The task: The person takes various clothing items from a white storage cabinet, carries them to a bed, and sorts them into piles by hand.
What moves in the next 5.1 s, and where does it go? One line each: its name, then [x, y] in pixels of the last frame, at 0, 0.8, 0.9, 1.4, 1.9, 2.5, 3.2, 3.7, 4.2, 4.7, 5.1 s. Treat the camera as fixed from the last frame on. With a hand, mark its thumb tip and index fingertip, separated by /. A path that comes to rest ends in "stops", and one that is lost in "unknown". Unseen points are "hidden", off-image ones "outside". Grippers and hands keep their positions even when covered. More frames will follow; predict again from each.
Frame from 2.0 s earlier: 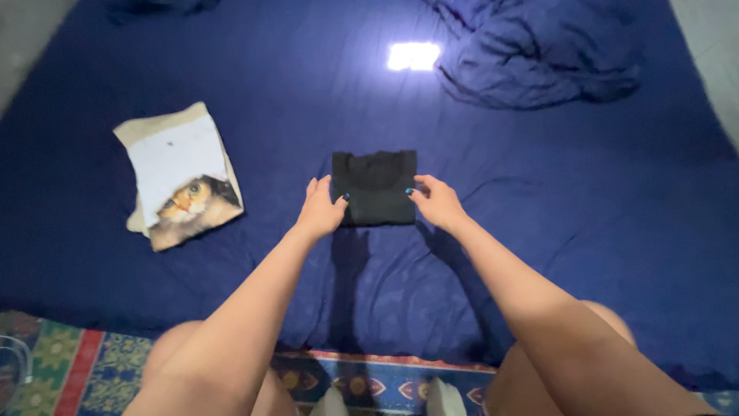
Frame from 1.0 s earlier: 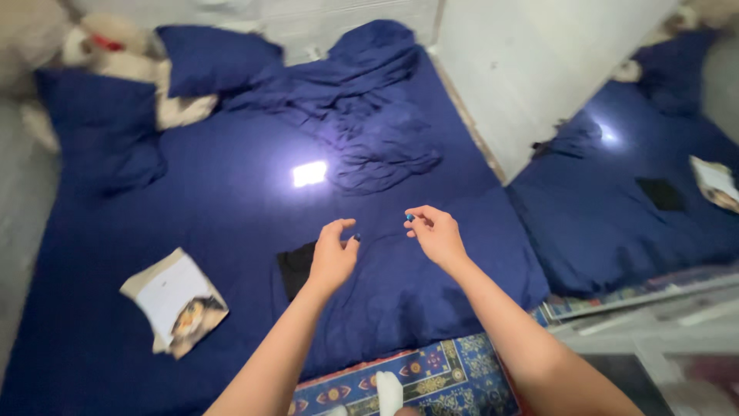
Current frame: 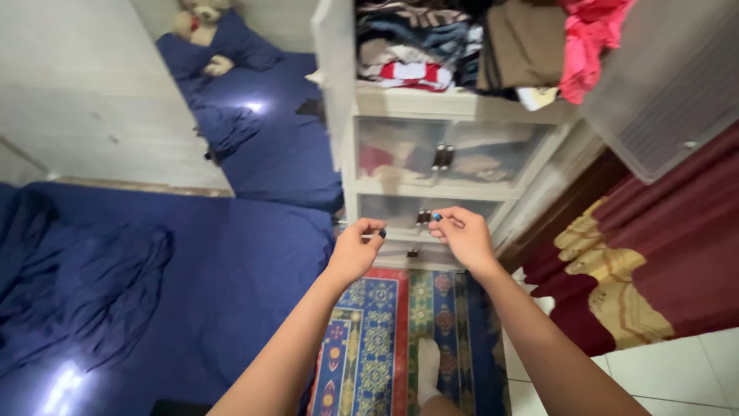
brown shorts: [522, 46] [535, 43] [539, 42] [508, 115] [504, 145] [482, 175] [480, 217] [466, 228] [474, 227] [463, 245] hidden
bright pink garment: [591, 40] [591, 40] [591, 40] [567, 80] [561, 98] [525, 121] [490, 172] [468, 188] [472, 187] [423, 214] [420, 243]
white Honey Bun T-shirt: [536, 97] [536, 97] [536, 97] [536, 97] [536, 97] [536, 97] [536, 97] [556, 68] [554, 66] [527, 135] [506, 187]
left hand: [380, 235]/[381, 224] [504, 97]/[497, 105] [510, 97]/[510, 98] [483, 96]/[507, 100] [479, 136]/[494, 140] [463, 138]/[485, 144] [459, 180]/[474, 185] [447, 183]/[460, 186] [454, 179]/[466, 182] [453, 175]/[472, 182] [452, 188]/[470, 193]
right hand: [439, 217]/[433, 213] [558, 100]/[546, 114] [568, 93]/[555, 97] [550, 137]/[541, 121] [558, 128]/[607, 98] [536, 141]/[555, 124] [496, 174]/[496, 153] [574, 123]/[560, 125] [554, 104]/[547, 93] [511, 206]/[502, 205] [519, 248]/[506, 247]

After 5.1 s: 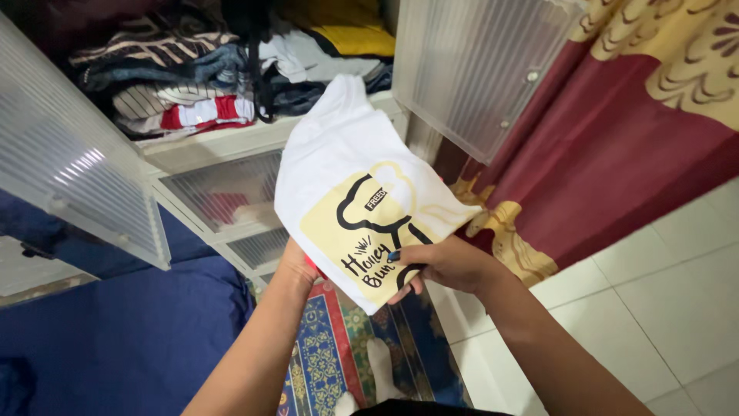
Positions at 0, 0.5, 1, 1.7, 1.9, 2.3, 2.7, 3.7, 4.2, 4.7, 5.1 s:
bright pink garment: [314, 267] [311, 270] [258, 367] outside outside outside outside outside outside outside outside
white Honey Bun T-shirt: [364, 196] [341, 217] [231, 335] outside outside hidden outside outside outside outside outside
left hand: [320, 203]/[343, 199] [303, 213]/[328, 209] [231, 314]/[252, 297] outside outside outside outside outside outside outside outside
right hand: [398, 259]/[387, 259] [403, 239]/[390, 230] [306, 280]/[289, 284] outside outside outside outside outside outside outside outside

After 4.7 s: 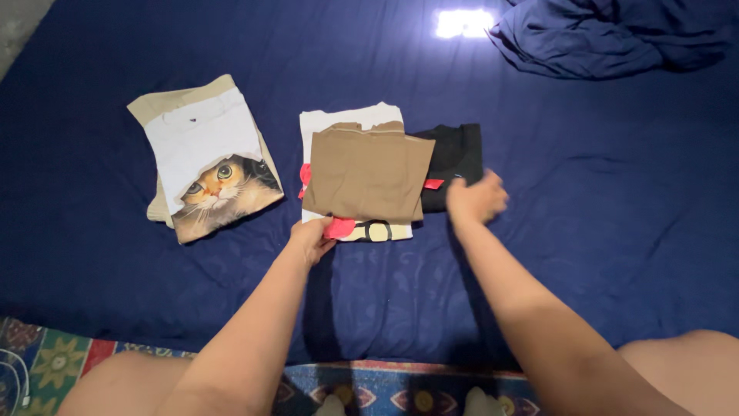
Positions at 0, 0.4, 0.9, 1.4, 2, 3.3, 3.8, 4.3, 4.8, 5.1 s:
black tank top: [448, 165] [454, 160] [472, 176] stops
brown shorts: [367, 173] [367, 173] [367, 174] [354, 171] [358, 169] [366, 187] [358, 145] [360, 114] [356, 153] [354, 152]
white Honey Bun T-shirt: [346, 119] [353, 113] [356, 219] stops
left hand: [332, 218]/[328, 217] [333, 226]/[324, 222] [338, 207]/[305, 186] [336, 201]/[313, 191] [327, 210]/[292, 171] [338, 227]/[319, 220] [320, 163]/[331, 144] [284, 48]/[289, 44] [329, 187]/[322, 178] [331, 199]/[309, 177]
right hand: [456, 179]/[480, 173] [470, 176]/[477, 172] [399, 170]/[432, 147] [390, 162]/[397, 156] [379, 206]/[379, 199] [372, 255]/[358, 221] [400, 150]/[396, 127] [431, 61]/[424, 50] [394, 152]/[417, 134] [394, 179]/[404, 153]

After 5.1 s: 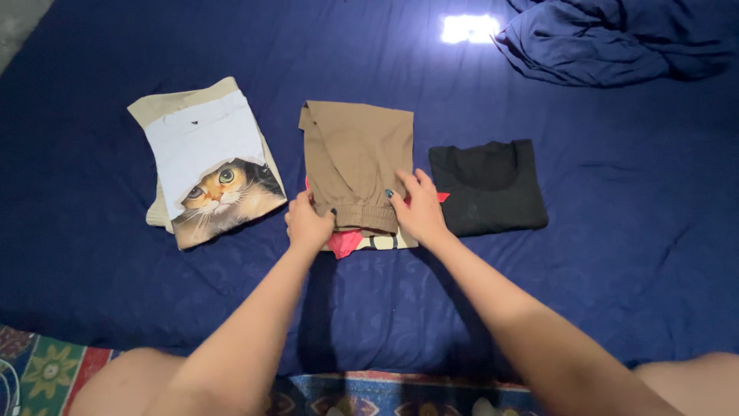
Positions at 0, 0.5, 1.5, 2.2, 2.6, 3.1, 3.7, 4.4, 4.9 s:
black tank top: [488, 187] [493, 188] [524, 212] [549, 223] [405, 152] [386, 104] [419, 225] stops
brown shorts: [357, 165] [323, 135] stops
left hand: [334, 213]/[311, 191] [379, 232]/[374, 208] [443, 213]/[432, 205] [395, 123]/[411, 106] [335, 137]/[343, 144] [333, 174]/[328, 173] [331, 199]/[307, 190] [415, 105]/[391, 79] unknown
right hand: [398, 194]/[408, 168] [507, 204]/[543, 219] [501, 216]/[509, 211] [493, 134]/[485, 122] [404, 152]/[409, 141] [396, 177]/[406, 169] [404, 191]/[424, 186] [630, 133]/[613, 133] unknown

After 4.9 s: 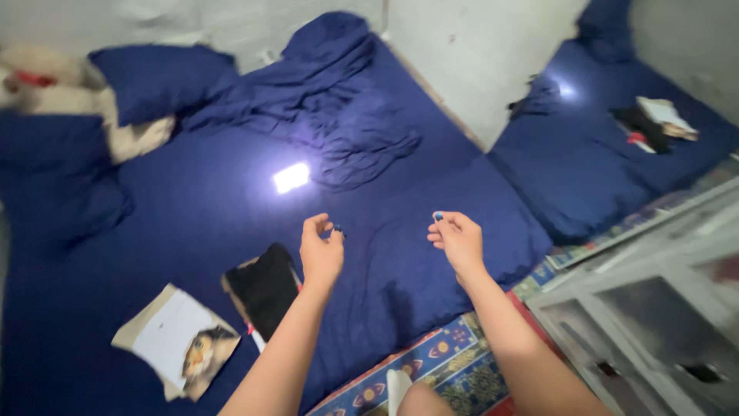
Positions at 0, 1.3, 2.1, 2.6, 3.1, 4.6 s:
left hand: [337, 230]/[324, 217] outside outside outside outside outside
right hand: [439, 216]/[434, 218] outside outside outside outside outside

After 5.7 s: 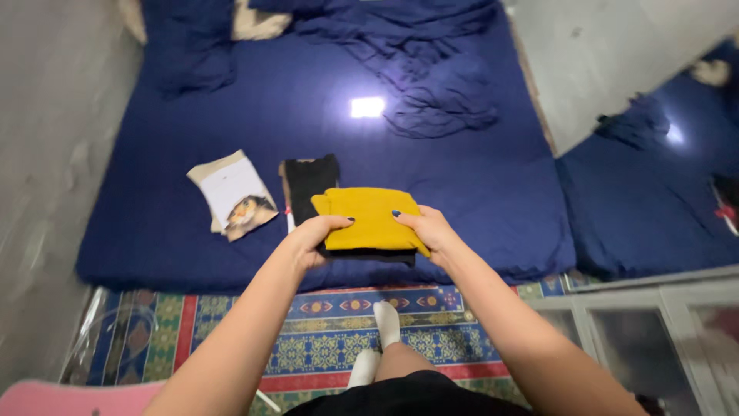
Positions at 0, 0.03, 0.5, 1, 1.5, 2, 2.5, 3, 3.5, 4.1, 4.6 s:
folded yellow and black clothes: [367, 221] [367, 221] [348, 207] [328, 191] [327, 182] [323, 194] [323, 194] [323, 194] hidden hidden hidden
left hand: [348, 222]/[358, 217] [347, 223]/[356, 217] [336, 206]/[328, 191] [299, 178]/[289, 161] [285, 156]/[281, 143] [273, 152]/[251, 137] [335, 116]/[331, 102] [503, 196]/[511, 183] [676, 375]/[693, 369] outside outside
right hand: [397, 215]/[392, 211] [395, 212]/[390, 207] [381, 184]/[371, 168] [344, 160]/[339, 148] [332, 151]/[329, 136] [353, 152]/[360, 149] [445, 145]/[446, 141] [599, 306]/[599, 297] outside outside outside

